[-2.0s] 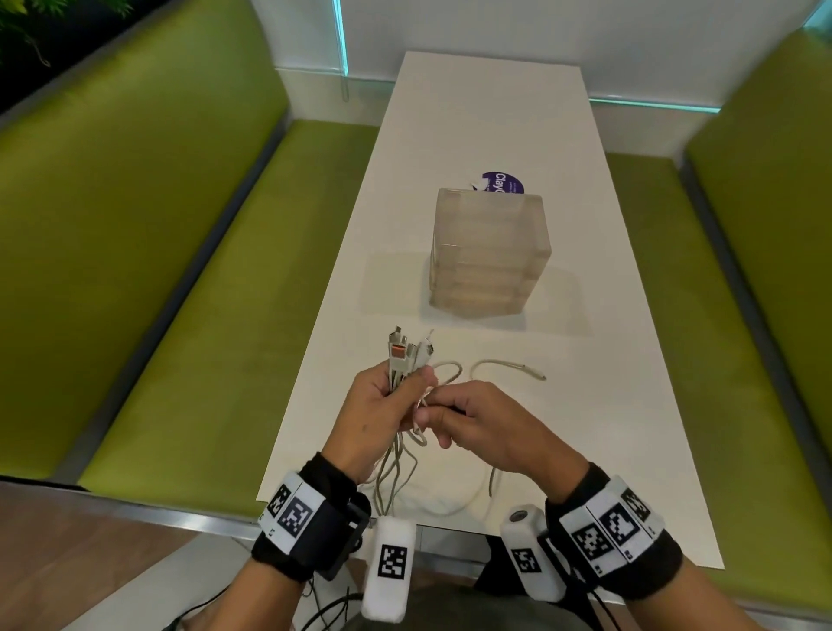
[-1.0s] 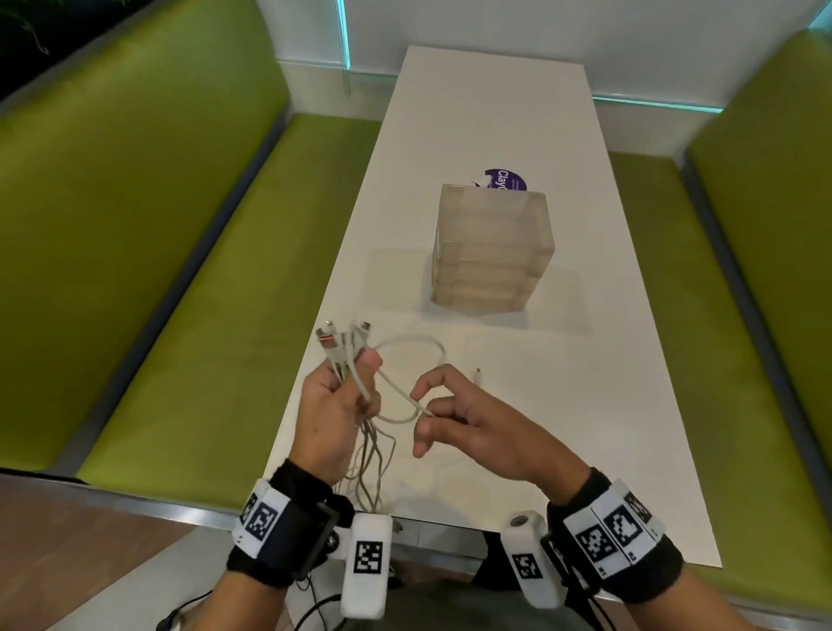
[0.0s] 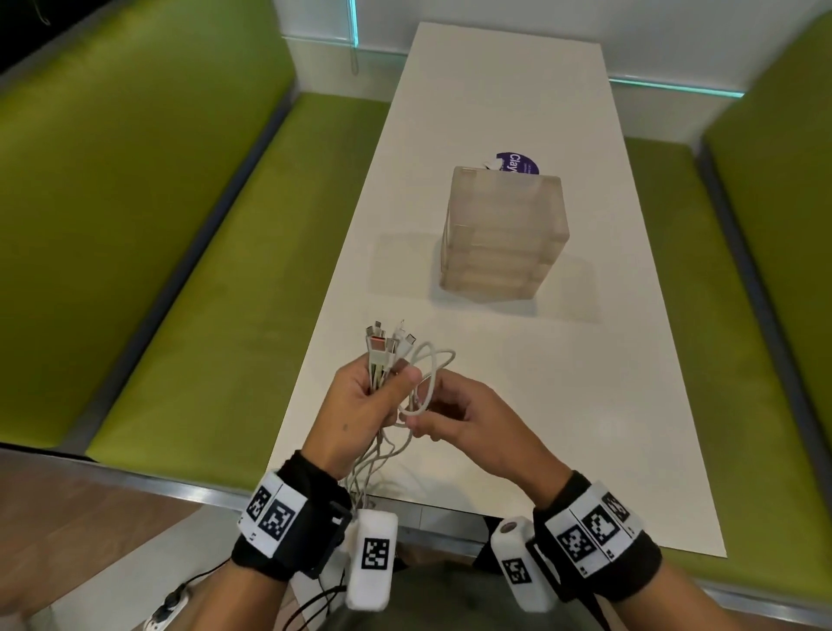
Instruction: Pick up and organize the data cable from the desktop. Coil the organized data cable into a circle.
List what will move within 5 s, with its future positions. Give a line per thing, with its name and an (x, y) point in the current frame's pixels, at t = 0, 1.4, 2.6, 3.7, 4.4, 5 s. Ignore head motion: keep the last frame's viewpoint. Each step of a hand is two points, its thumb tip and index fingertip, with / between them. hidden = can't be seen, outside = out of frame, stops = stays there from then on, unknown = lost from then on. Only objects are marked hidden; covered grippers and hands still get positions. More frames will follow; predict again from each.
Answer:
bundle of white data cables: (394, 390) (338, 413) (307, 411) (374, 406) (474, 364) (545, 319)
left hand: (414, 370)/(409, 382) (321, 326)/(329, 358) (283, 321)/(279, 360) (405, 322)/(375, 360) (509, 293)/(505, 306) (584, 286)/(565, 177)
right hand: (407, 418)/(414, 404) (446, 441)/(450, 374) (446, 502)/(441, 506) (424, 493)/(418, 503) (466, 408)/(444, 375) (627, 264)/(564, 251)

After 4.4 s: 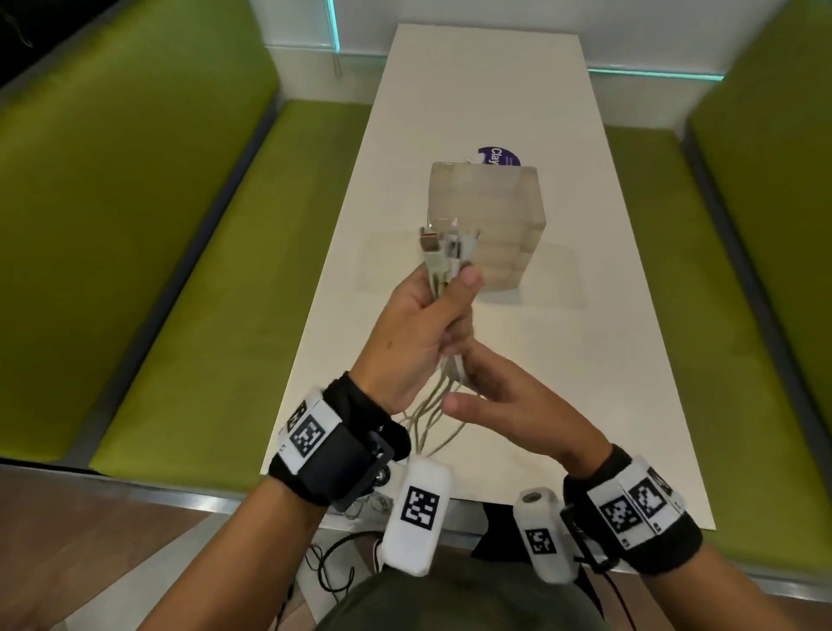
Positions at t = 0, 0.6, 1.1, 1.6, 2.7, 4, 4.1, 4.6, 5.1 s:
bundle of white data cables: (445, 349) (510, 301) (517, 279) (484, 284) (534, 225) (497, 237) (497, 238) (516, 238) (573, 191)
left hand: (471, 278)/(469, 291) (548, 268)/(522, 165) (523, 269)/(472, 175) (511, 244)/(506, 284) (588, 194)/(578, 182) (486, 137)/(518, 153) (494, 136)/(518, 160) (516, 121)/(542, 166) (542, 237)/(547, 267)
right hand: (440, 392)/(420, 362) (576, 241)/(527, 235) (517, 193)/(496, 221) (533, 256)/(508, 150) (600, 150)/(581, 170) (484, 234)/(470, 235) (483, 235)/(470, 222) (490, 238)/(488, 268) (565, 151)/(549, 180)

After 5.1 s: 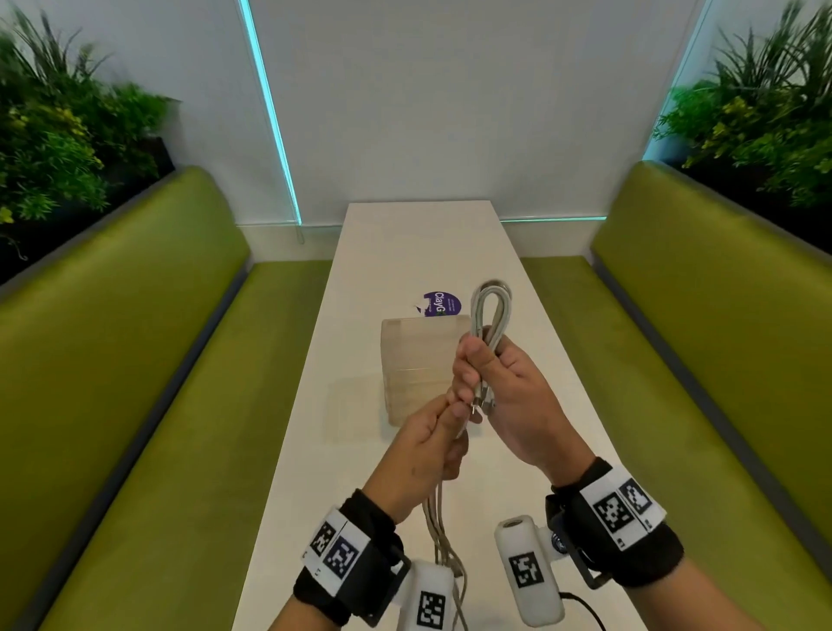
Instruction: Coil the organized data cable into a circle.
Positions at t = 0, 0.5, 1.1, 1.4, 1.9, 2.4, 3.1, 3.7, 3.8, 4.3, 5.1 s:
bundle of white data cables: (481, 364) (488, 360) (458, 474) (456, 446) (466, 460) (471, 469) (471, 379) (426, 420) (424, 420) (426, 426) (434, 454)
left hand: (465, 402)/(476, 423) (459, 417)/(462, 457) (477, 415)/(499, 473) (468, 414)/(466, 461) (467, 415)/(477, 478) (499, 461)/(480, 502) (474, 450)/(479, 470) (404, 402)/(450, 398) (383, 392)/(451, 392) (445, 406)/(415, 365) (436, 375)/(446, 413)
right hand: (467, 339)/(461, 358) (481, 326)/(470, 344) (482, 450)/(488, 455) (464, 451)/(466, 432) (478, 460)/(471, 466) (481, 499)/(486, 489) (491, 384)/(508, 380) (406, 420)/(431, 417) (398, 448)/(428, 425) (418, 453)/(400, 429) (415, 464)/(403, 482)

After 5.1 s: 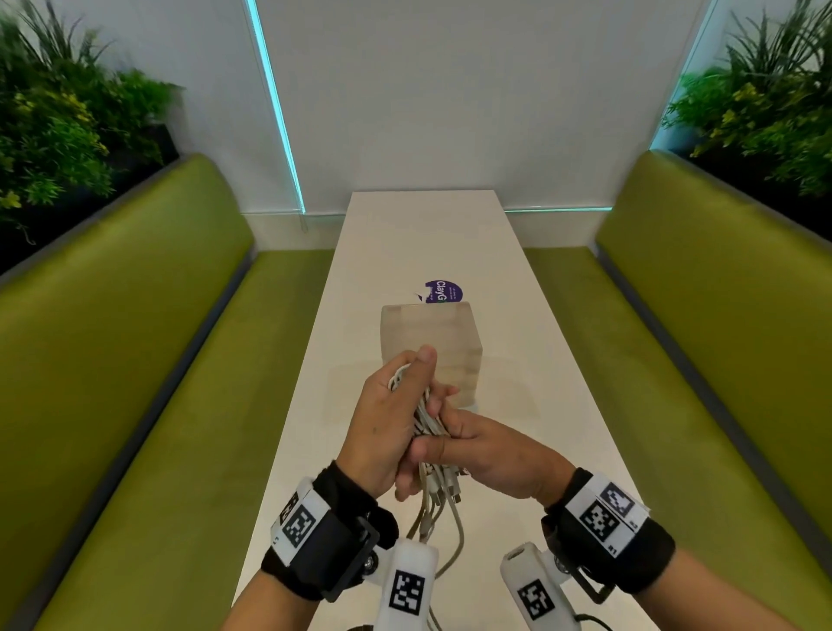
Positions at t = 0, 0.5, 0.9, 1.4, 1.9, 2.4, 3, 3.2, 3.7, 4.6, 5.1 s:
bundle of white data cables: (426, 429) (467, 359) (475, 340) (467, 356) (447, 453) (462, 455) (458, 434) (459, 385) (453, 352) (411, 391) (409, 401)
left hand: (429, 352)/(438, 390) (468, 433)/(452, 371) (456, 418)/(450, 460) (394, 380)/(458, 450) (410, 373)/(481, 464) (484, 469)/(471, 491) (481, 433)/(477, 460) (439, 403)/(462, 415) (407, 365)/(442, 360) (373, 349)/(399, 336) (425, 364)/(400, 357)
right hand: (408, 439)/(397, 456) (440, 354)/(436, 376) (448, 336)/(448, 354) (449, 364)/(468, 372) (462, 445)/(465, 446) (483, 496)/(478, 470) (468, 460)/(479, 458) (472, 398)/(483, 399) (464, 362)/(472, 364) (393, 439)/(397, 408) (397, 433)/(395, 412)

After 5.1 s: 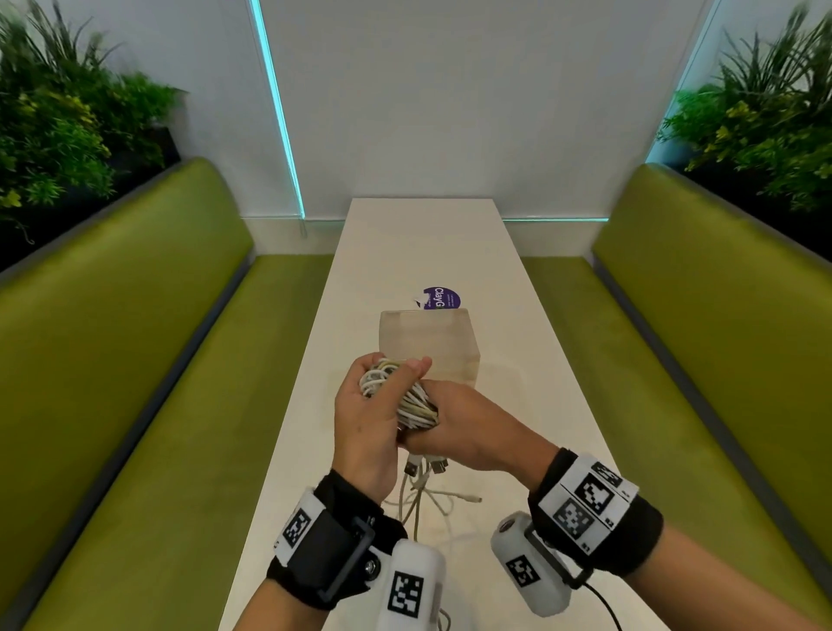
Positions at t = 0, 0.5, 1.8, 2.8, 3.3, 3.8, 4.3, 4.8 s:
bundle of white data cables: (408, 406) (418, 415) (493, 332) (436, 414) (431, 426) (433, 413) (453, 349) (404, 386)
left hand: (425, 369)/(399, 362) (441, 366)/(421, 379) (463, 422)/(466, 455) (351, 352)/(459, 426) (444, 450)/(442, 453) (444, 424)/(447, 439) (417, 392)/(428, 415) (381, 363)/(401, 349)
right hand: (396, 438)/(393, 416) (402, 452)/(386, 430) (460, 339)/(462, 352) (446, 414)/(441, 408) (443, 451)/(440, 432) (439, 435)/(444, 431) (449, 367)/(459, 367) (385, 428)/(395, 393)

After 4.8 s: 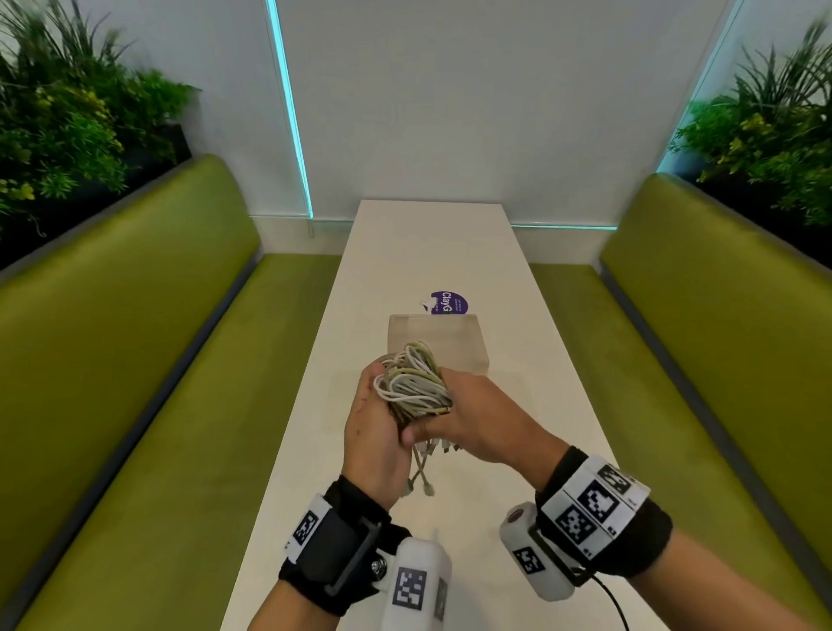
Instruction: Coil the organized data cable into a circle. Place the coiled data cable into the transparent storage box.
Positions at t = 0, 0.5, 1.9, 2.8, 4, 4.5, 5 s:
bundle of white data cables: (416, 393) (418, 408) (451, 412) (420, 437) (366, 415) (382, 443) (387, 455)
transparent storage box with drawers: (438, 362) (438, 362) (438, 362) (438, 362) (439, 368) (451, 414) (452, 417)
left hand: (393, 369)/(414, 355) (436, 381)/(421, 359) (457, 441)/(446, 465) (442, 405)/(406, 357) (395, 390)/(377, 384) (416, 415)/(394, 409) (419, 430)/(398, 424)
right hand: (396, 436)/(407, 399) (421, 438)/(411, 415) (441, 453)/(430, 438) (401, 471)/(391, 453) (411, 387)/(415, 361) (461, 449)/(449, 400) (464, 482)/(460, 469)

